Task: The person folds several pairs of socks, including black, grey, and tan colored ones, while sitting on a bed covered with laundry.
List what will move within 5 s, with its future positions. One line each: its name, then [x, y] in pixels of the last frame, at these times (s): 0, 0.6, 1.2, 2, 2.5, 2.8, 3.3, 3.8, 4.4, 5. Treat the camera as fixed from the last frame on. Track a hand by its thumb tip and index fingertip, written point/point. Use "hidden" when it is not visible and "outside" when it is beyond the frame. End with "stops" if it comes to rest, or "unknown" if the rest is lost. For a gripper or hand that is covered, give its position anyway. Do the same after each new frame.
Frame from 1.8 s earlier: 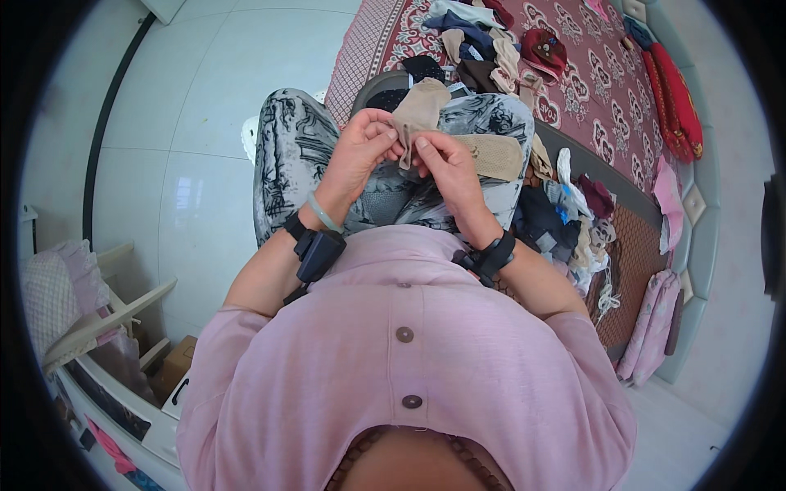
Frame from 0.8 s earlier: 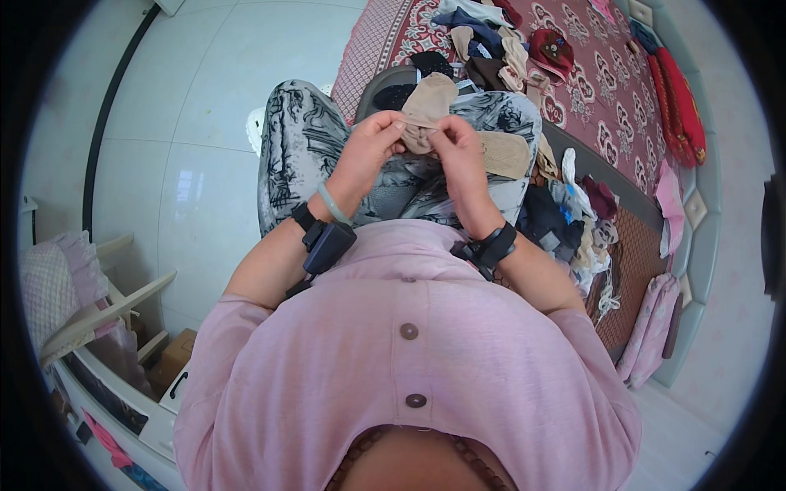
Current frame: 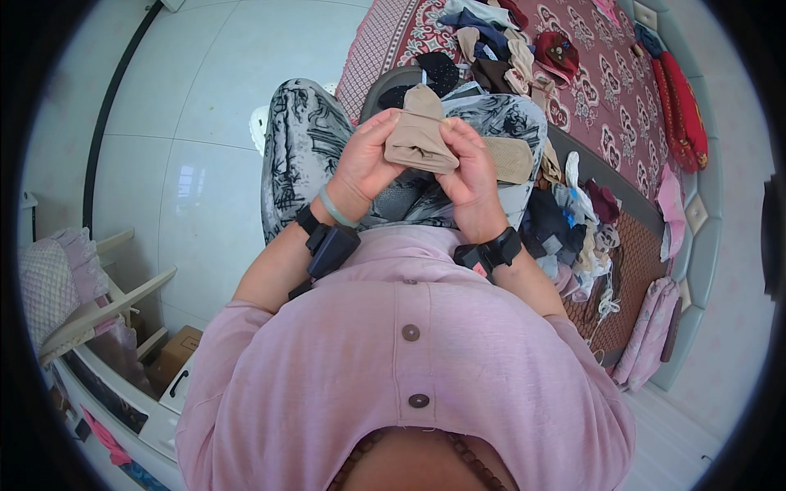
beige sock: [420, 130] [418, 113] [384, 128] [409, 133] [403, 137] [390, 156] [377, 144] [393, 138] [443, 93] [413, 106]
left hand: [394, 116]/[409, 113] [427, 137]/[424, 121] [374, 120]/[368, 95] [393, 116]/[404, 99] [389, 107]/[407, 96] [402, 116]/[418, 105] [379, 118]/[409, 106] [390, 113]/[408, 105] [413, 127]/[414, 102] [348, 89]/[357, 83]
right hand: [445, 126]/[442, 126] [438, 110]/[445, 100] [387, 133]/[384, 124] [422, 128]/[418, 102] [421, 143]/[395, 88] [406, 160]/[372, 96] [394, 172]/[376, 88] [399, 157]/[394, 86] [450, 79]/[445, 71] [458, 115]/[462, 97]

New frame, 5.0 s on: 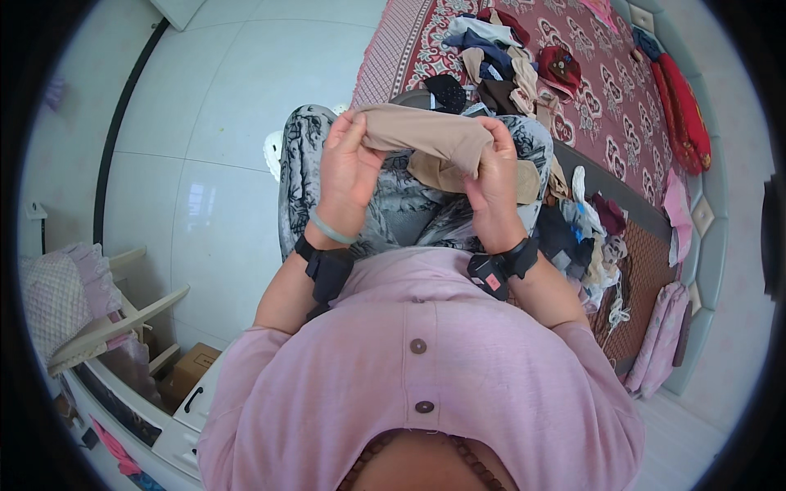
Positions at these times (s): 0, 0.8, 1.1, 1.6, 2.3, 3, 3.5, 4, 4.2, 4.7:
beige sock: [422, 131] [442, 160] [543, 147] [578, 139] [586, 141] stops
beige sock: [547, 108] [547, 108] [547, 108] [547, 108] [573, 115] [437, 150] [428, 156] [445, 161] [445, 163] [442, 150]
left hand: [361, 117]/[369, 111] [369, 117]/[372, 118] [394, 129]/[398, 132] [398, 132]/[401, 136] [400, 127]/[404, 131] [386, 107]/[391, 106] [353, 101]/[366, 98] [419, 139]/[415, 127] [453, 176]/[441, 154] [440, 168]/[439, 146]
right hand: [467, 140]/[470, 123] [533, 165]/[537, 157] [608, 155]/[606, 148] [590, 136]/[594, 130] [579, 124]/[580, 110] [476, 158]/[461, 157] [486, 173]/[478, 171] [473, 150]/[464, 152] [467, 146]/[451, 144] [457, 160]/[444, 140]

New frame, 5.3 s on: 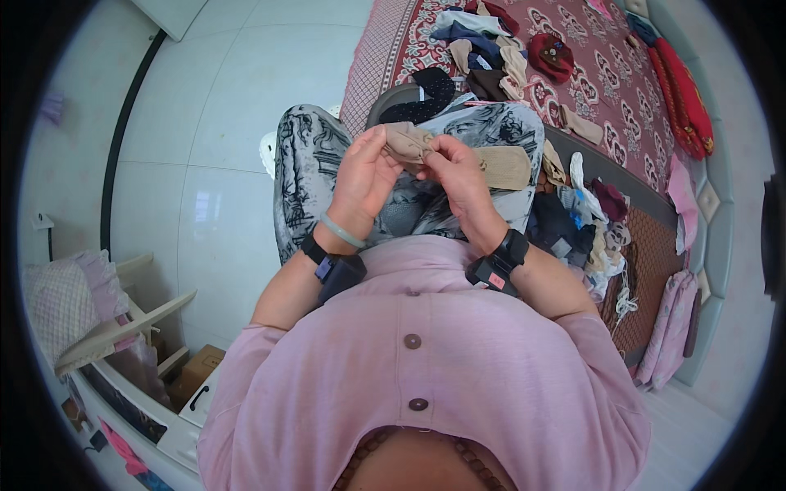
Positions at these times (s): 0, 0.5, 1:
beige sock: [407, 144] [410, 156] [424, 157]
left hand: [380, 128]/[398, 127] [378, 127]/[396, 124] [421, 155]/[426, 145]
right hand: [424, 151]/[423, 154] [433, 139]/[429, 135] [436, 135]/[431, 125]

